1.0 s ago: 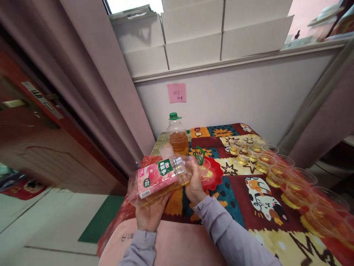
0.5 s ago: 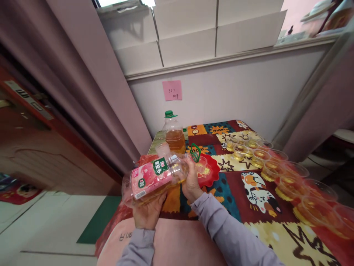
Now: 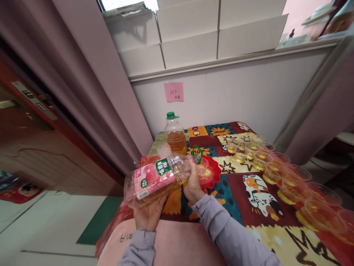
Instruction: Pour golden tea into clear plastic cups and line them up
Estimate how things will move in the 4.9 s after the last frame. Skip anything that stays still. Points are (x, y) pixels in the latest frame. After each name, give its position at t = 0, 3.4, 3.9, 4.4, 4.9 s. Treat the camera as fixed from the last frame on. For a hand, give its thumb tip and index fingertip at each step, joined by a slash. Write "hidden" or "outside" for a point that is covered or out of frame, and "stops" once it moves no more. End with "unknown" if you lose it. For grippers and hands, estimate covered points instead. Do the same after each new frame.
clear tea bottle with pink label: (159, 180) (157, 176) (158, 177) (165, 176) (161, 180)
left hand: (136, 191)/(147, 179) (135, 193)/(147, 178) (136, 192)/(149, 179) (134, 194)/(142, 181) (165, 207)/(142, 183)

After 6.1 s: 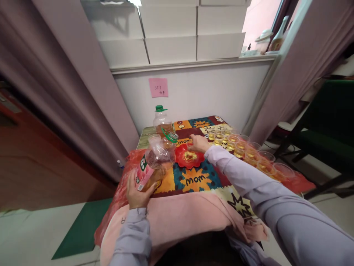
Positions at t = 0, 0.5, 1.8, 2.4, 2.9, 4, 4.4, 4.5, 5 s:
clear plastic cup: (191, 145) (221, 136) (225, 142) hidden hidden (225, 145) stops
clear plastic cup: hidden hidden hidden hidden (159, 143) (190, 152) stops
right hand: (189, 148)/(191, 139) (220, 141)/(222, 130) (223, 147)/(223, 140) (162, 143)/(156, 139) (158, 144)/(160, 145) (188, 152)/(188, 143) (187, 154)/(187, 143) (185, 154)/(188, 140) (175, 173)/(176, 183)

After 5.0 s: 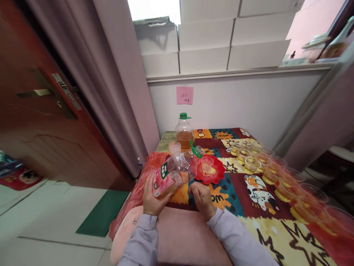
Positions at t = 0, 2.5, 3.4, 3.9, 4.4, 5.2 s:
clear tea bottle with pink label: (175, 171) (174, 165) (170, 169) (171, 166) stops
left hand: (169, 189)/(154, 175) (144, 177)/(155, 168) (143, 168)/(151, 166) (145, 164)/(152, 163) unknown
right hand: (193, 185)/(191, 195) (196, 153)/(194, 150) (195, 156)/(190, 157) (198, 155)/(190, 157) (199, 154)/(192, 155) (200, 154)/(193, 153)

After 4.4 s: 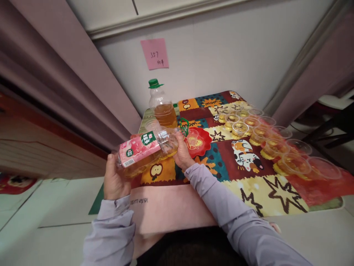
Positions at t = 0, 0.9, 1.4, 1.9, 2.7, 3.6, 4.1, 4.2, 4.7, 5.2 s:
right hand: (177, 131)/(171, 133) (179, 130)/(172, 130) (179, 130)/(172, 131) (179, 129)/(172, 130) (179, 129)/(171, 130) (177, 131)/(171, 135) (178, 129)/(174, 134) (178, 128)/(175, 132) (164, 136)/(168, 133) (165, 145)/(170, 129)

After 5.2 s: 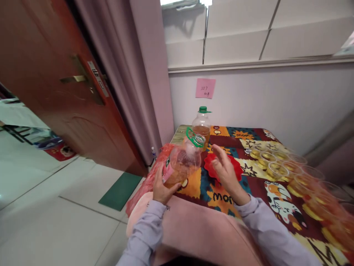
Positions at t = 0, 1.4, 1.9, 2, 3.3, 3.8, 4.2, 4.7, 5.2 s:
clear plastic cup: hidden (259, 154) (291, 178) (290, 177) hidden hidden hidden (291, 187) (291, 187)
clear plastic cup: hidden hidden hidden hidden hidden (194, 135) (223, 152) (224, 162) (223, 162)
right hand: (211, 158)/(212, 146) (253, 157)/(258, 151) (284, 180)/(290, 172) (283, 181)/(289, 174) (192, 144)/(191, 144) (195, 137)/(196, 140) (225, 154)/(225, 155) (225, 164)/(224, 164) (219, 163)/(229, 148)

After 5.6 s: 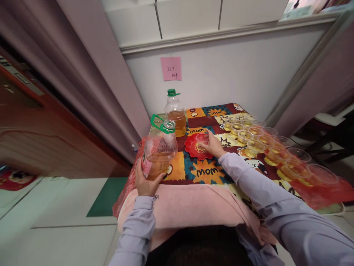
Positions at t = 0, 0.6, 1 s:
left hand: (162, 172)/(140, 158) (168, 172)/(144, 159) (143, 166)/(148, 160)
right hand: (199, 144)/(206, 130) (169, 143)/(172, 133) (175, 137)/(176, 131)

